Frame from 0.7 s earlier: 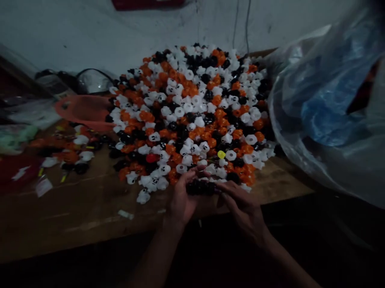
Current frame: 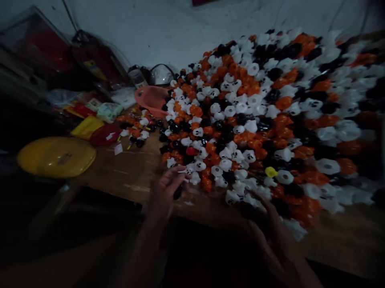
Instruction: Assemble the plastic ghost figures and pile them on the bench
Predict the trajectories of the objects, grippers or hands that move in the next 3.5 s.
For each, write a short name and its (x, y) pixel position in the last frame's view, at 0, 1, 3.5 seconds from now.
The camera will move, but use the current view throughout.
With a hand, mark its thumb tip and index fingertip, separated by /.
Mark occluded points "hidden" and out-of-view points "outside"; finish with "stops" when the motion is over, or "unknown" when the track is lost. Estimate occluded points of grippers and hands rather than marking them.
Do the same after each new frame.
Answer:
black plastic figure: (177, 192) hidden (181, 179)
candy tube with yellow collar: (256, 214) (221, 208) (286, 215)
left hand: (185, 176)/(185, 171) (202, 189)/(205, 184) (184, 171)/(187, 164)
right hand: (250, 223)/(250, 196) (221, 214)/(215, 207) (283, 226)/(275, 216)

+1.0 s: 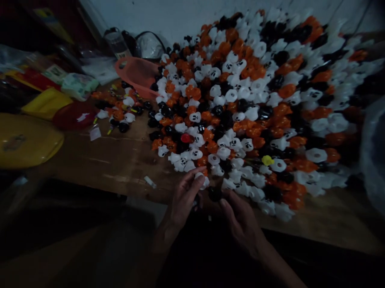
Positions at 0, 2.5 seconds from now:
candy tube with yellow collar: (221, 197) (283, 201)
left hand: (203, 178)/(203, 172) (182, 158)/(185, 151)
right hand: (222, 203)/(215, 196) (280, 211)/(272, 202)

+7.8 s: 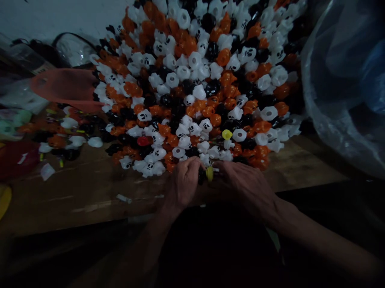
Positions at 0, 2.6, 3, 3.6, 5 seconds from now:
orange plastic pumpkin figure: hidden (163, 146) (170, 148) (171, 155) (188, 163)
candy tube with black figure: hidden hidden (241, 133) (191, 153) (198, 166)
left hand: (197, 160)/(203, 172) (159, 137)/(168, 136) (165, 137)/(173, 144) (168, 146)/(174, 147) (182, 150)/(190, 160)

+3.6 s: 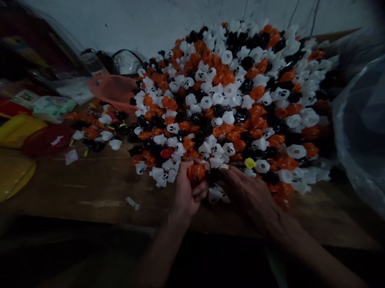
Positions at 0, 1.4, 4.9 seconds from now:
orange plastic pumpkin figure: (196, 173) (211, 185) (237, 182)
candy tube with black figure: (215, 175) (221, 191) (258, 193)
left hand: (195, 163)/(201, 165) (207, 170)/(213, 181) (247, 182)/(241, 170)
right hand: (221, 183)/(219, 177) (221, 196)/(224, 200) (261, 203)/(255, 180)

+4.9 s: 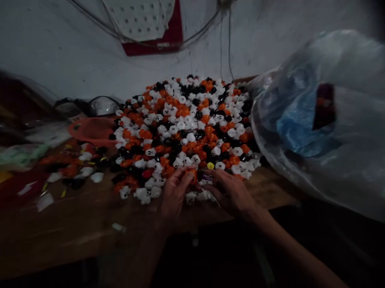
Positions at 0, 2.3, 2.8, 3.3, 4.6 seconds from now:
orange plastic pumpkin figure: (191, 174) hidden hidden (165, 177) (187, 189)
black plastic figure: hidden hidden hidden (169, 166) (183, 176)
right hand: (207, 183)/(203, 171) (315, 124)/(310, 124) unknown

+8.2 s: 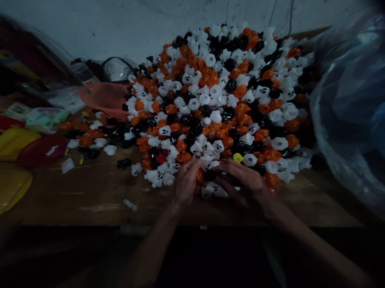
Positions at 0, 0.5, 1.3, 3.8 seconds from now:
left hand: (202, 160)/(202, 171) (209, 165)/(208, 180) (211, 167)/(218, 155) (111, 146)/(106, 146)
right hand: (221, 181)/(212, 171) (222, 189)/(211, 179) (214, 176)/(211, 174) unknown

